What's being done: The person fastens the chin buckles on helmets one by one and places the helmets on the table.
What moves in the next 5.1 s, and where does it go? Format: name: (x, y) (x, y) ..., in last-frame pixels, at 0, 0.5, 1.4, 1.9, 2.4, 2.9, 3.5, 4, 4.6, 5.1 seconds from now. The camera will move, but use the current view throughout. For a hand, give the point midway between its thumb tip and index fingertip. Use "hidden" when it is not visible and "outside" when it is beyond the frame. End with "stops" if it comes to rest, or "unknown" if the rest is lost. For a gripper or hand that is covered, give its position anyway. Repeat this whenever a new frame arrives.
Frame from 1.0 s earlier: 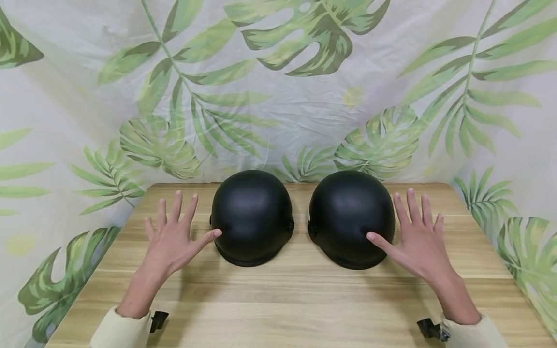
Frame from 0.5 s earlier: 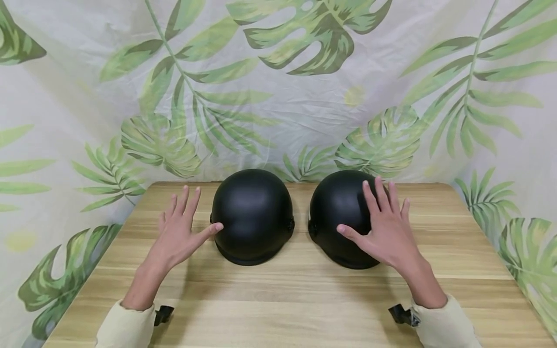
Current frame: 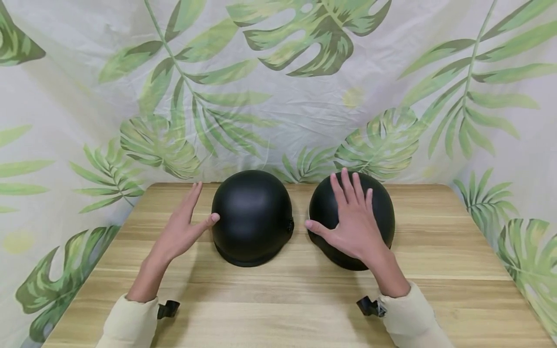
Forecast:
black helmet with chin strap: (252, 217) (252, 217) (252, 217) (252, 217) (252, 217) (243, 212) (239, 210) (237, 208) (236, 208) (240, 206)
left hand: (201, 197) (200, 191) (199, 197) (205, 204) (206, 202) (201, 194) (203, 192) (202, 190) (199, 189) (197, 185)

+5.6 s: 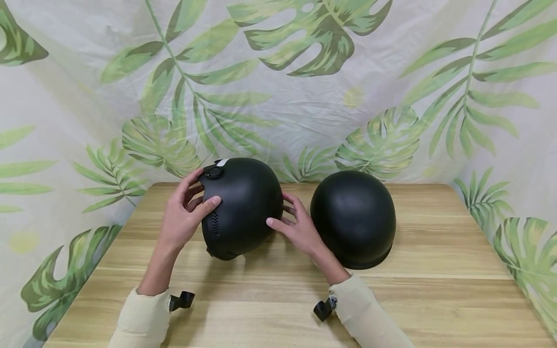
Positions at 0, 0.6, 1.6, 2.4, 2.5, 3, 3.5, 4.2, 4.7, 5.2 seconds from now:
black helmet with chin strap: (241, 208) (243, 208) (251, 207) (259, 209) (258, 209) (253, 212) stops
left hand: (202, 183) (210, 180) (234, 184) (212, 186) (211, 188) (200, 199) (195, 194) (199, 196) stops
right hand: (265, 205) (265, 204) (268, 201) (277, 192) (279, 193) (283, 198) (281, 208) (286, 209) stops

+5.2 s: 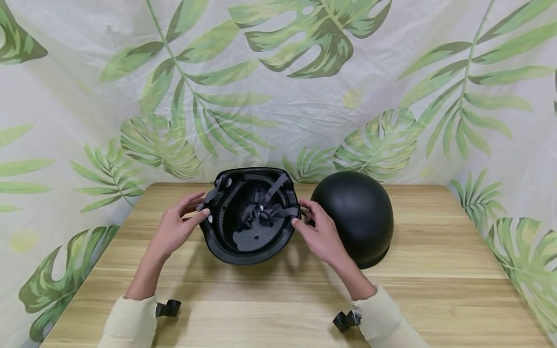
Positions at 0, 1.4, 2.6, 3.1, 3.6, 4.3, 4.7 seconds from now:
left hand: (198, 199) (199, 203) (196, 199) (190, 186) (209, 176) (230, 188) (235, 190)
right hand: (286, 207) (246, 204) (245, 226) (246, 219) (258, 203) (259, 202) (258, 211)

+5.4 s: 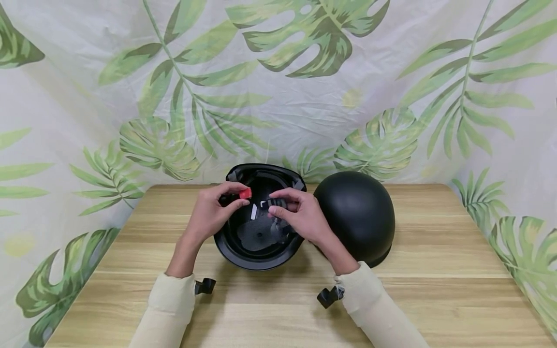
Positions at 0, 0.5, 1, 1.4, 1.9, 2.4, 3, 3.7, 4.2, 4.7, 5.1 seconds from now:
left hand: (238, 196) (241, 199) (243, 201) (243, 201) (241, 203) (242, 205) (247, 207) (246, 210) (246, 213) (245, 213) (239, 210)
right hand: (259, 203) (260, 202) (258, 202) (257, 205) (257, 204) (258, 205) (257, 206) (255, 210) (255, 212) (257, 209) (274, 199)

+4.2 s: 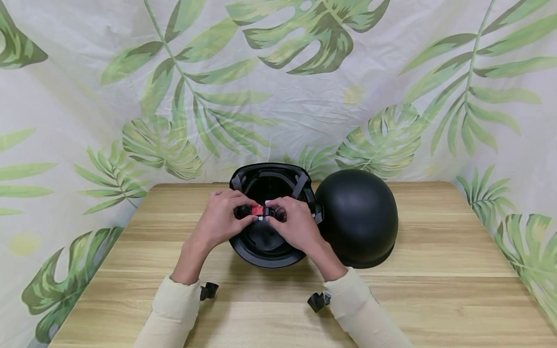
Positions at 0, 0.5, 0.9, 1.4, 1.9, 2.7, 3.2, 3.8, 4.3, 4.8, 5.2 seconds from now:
black helmet with chin strap: (271, 216) (269, 215) (266, 211) (266, 211) (257, 211) (253, 209) (252, 209) (244, 208) stops
left hand: (247, 212) (246, 212) (240, 208) (231, 199) (216, 192) (203, 188) (202, 189) (200, 186) (203, 189) (211, 190) (212, 192)
right hand: (257, 211) (258, 207) (275, 196) (294, 202) (288, 202) (282, 207) (282, 207) (273, 217) (271, 219) stops

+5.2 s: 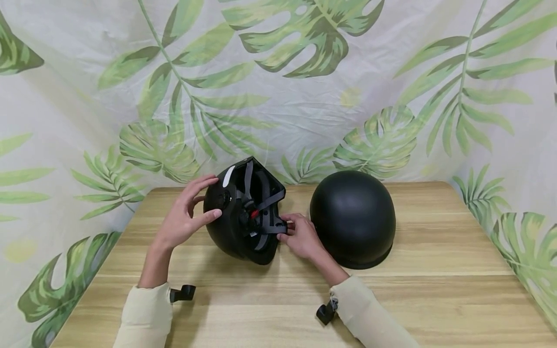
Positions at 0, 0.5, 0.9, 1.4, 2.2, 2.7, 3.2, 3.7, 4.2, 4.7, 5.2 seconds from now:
right hand: (270, 225) (270, 226) (270, 227) (269, 228) (250, 187) (231, 180) (225, 182) (226, 184) (241, 179) (256, 180) (260, 181)

